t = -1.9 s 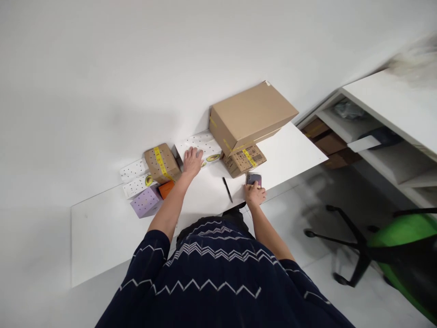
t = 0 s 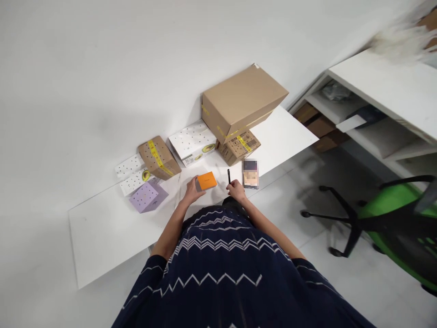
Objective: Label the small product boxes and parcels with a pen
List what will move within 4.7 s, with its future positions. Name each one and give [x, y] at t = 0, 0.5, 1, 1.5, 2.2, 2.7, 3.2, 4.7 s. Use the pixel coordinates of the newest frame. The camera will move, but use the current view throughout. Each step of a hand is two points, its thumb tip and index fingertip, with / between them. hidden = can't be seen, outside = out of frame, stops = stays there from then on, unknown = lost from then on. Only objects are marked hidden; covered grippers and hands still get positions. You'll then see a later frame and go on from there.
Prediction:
black pen: [229, 179] [229, 179] [229, 180] [230, 180] [229, 181] [220, 178] [229, 176] [222, 176]
left hand: [205, 193]/[197, 176] [207, 187]/[200, 171] [207, 184]/[199, 171] [205, 189]/[194, 172] [196, 191]/[197, 181] [194, 174]/[199, 176] [200, 179]/[195, 174] [210, 184]/[209, 176]

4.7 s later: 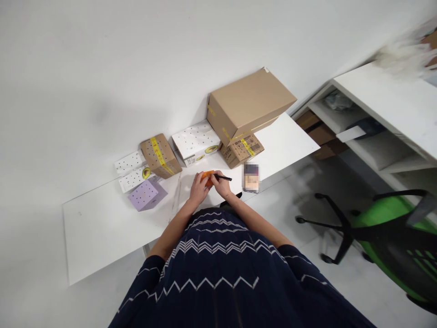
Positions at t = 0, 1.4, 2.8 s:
smartphone: [251, 178] [251, 178] [222, 185]
left hand: [209, 185]/[210, 177] [209, 184]/[207, 177] [210, 184]/[199, 169]
right hand: [212, 175]/[212, 176] [228, 180]/[231, 179] [229, 179]/[213, 186]

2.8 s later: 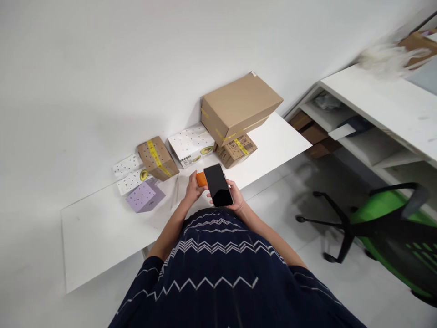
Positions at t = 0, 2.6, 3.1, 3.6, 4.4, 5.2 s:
smartphone: [218, 185] [242, 175] [240, 177] [240, 177] [242, 180] [240, 176]
small orange box: [201, 179] [205, 179] [206, 182] [195, 124] stops
purple dotted box: [145, 196] [145, 196] [145, 196] [145, 196] [145, 198] [198, 176]
left hand: [208, 185]/[196, 171] [206, 187]/[198, 172] [203, 190]/[201, 174] [197, 133]/[188, 117] [155, 194]/[136, 194] [209, 182]/[194, 167]
right hand: [225, 179]/[210, 187] [237, 175]/[246, 176] unknown

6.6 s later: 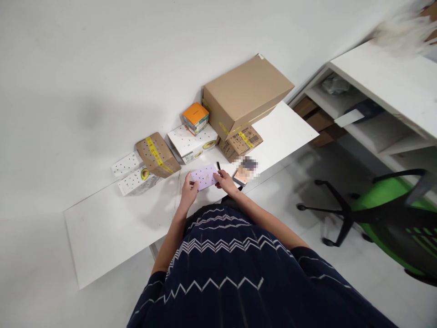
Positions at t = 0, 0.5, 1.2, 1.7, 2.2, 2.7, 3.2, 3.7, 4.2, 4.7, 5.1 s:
black pen: [219, 169] [219, 169] [219, 169] [220, 172] [220, 172] [232, 174] [224, 175] [223, 173] [227, 178] [234, 181] [239, 177]
left hand: [196, 181]/[190, 172] [197, 180]/[190, 170] [202, 182]/[190, 172] [202, 184]/[190, 173] [203, 183]/[190, 174] [202, 182]/[189, 173] [202, 182]/[189, 173] [189, 174]/[189, 174] [194, 172]/[194, 172] [201, 185]/[185, 172] [206, 186]/[187, 165]
right hand: [214, 173]/[215, 175] [213, 171]/[215, 173] [219, 169]/[217, 174] [221, 178]/[224, 177] [222, 179]/[224, 179] [224, 174]/[225, 178] [215, 173]/[215, 172] [214, 172]/[215, 172] [217, 175]/[215, 174] [222, 180]/[217, 179] [232, 170]/[226, 172]

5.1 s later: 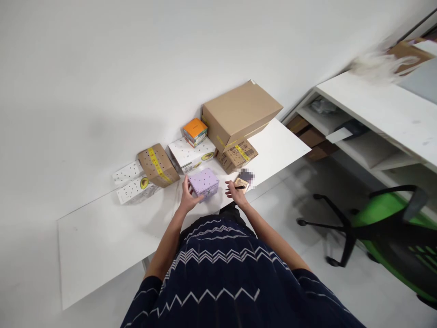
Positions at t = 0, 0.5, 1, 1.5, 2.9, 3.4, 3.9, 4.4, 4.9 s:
smartphone: [243, 181] [243, 181] [243, 181] [243, 181] [243, 181] [243, 179] [245, 194] [221, 189] [206, 201]
black pen: [237, 188] [230, 181] [216, 177] [212, 179] [218, 183] stops
left hand: [205, 196]/[187, 175] [201, 196]/[190, 179] [206, 193]/[206, 187] stops
right hand: [230, 181]/[225, 183] [217, 178]/[217, 177] [205, 178]/[205, 180] [203, 178]/[202, 180] [224, 186]/[227, 185] [232, 182]/[250, 177] [244, 196]/[242, 194] [236, 178]/[213, 189] [213, 191]/[199, 198]

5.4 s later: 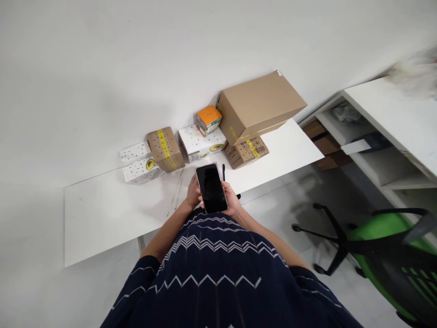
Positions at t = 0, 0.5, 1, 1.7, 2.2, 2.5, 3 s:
smartphone: [212, 189] [213, 187] [217, 186] [236, 181] [245, 179] stops
black pen: [224, 172] [224, 172] [224, 172] [224, 172] [224, 172] [224, 172] [233, 174]
purple dotted box: [220, 170] [210, 170] [200, 170] [209, 174] stops

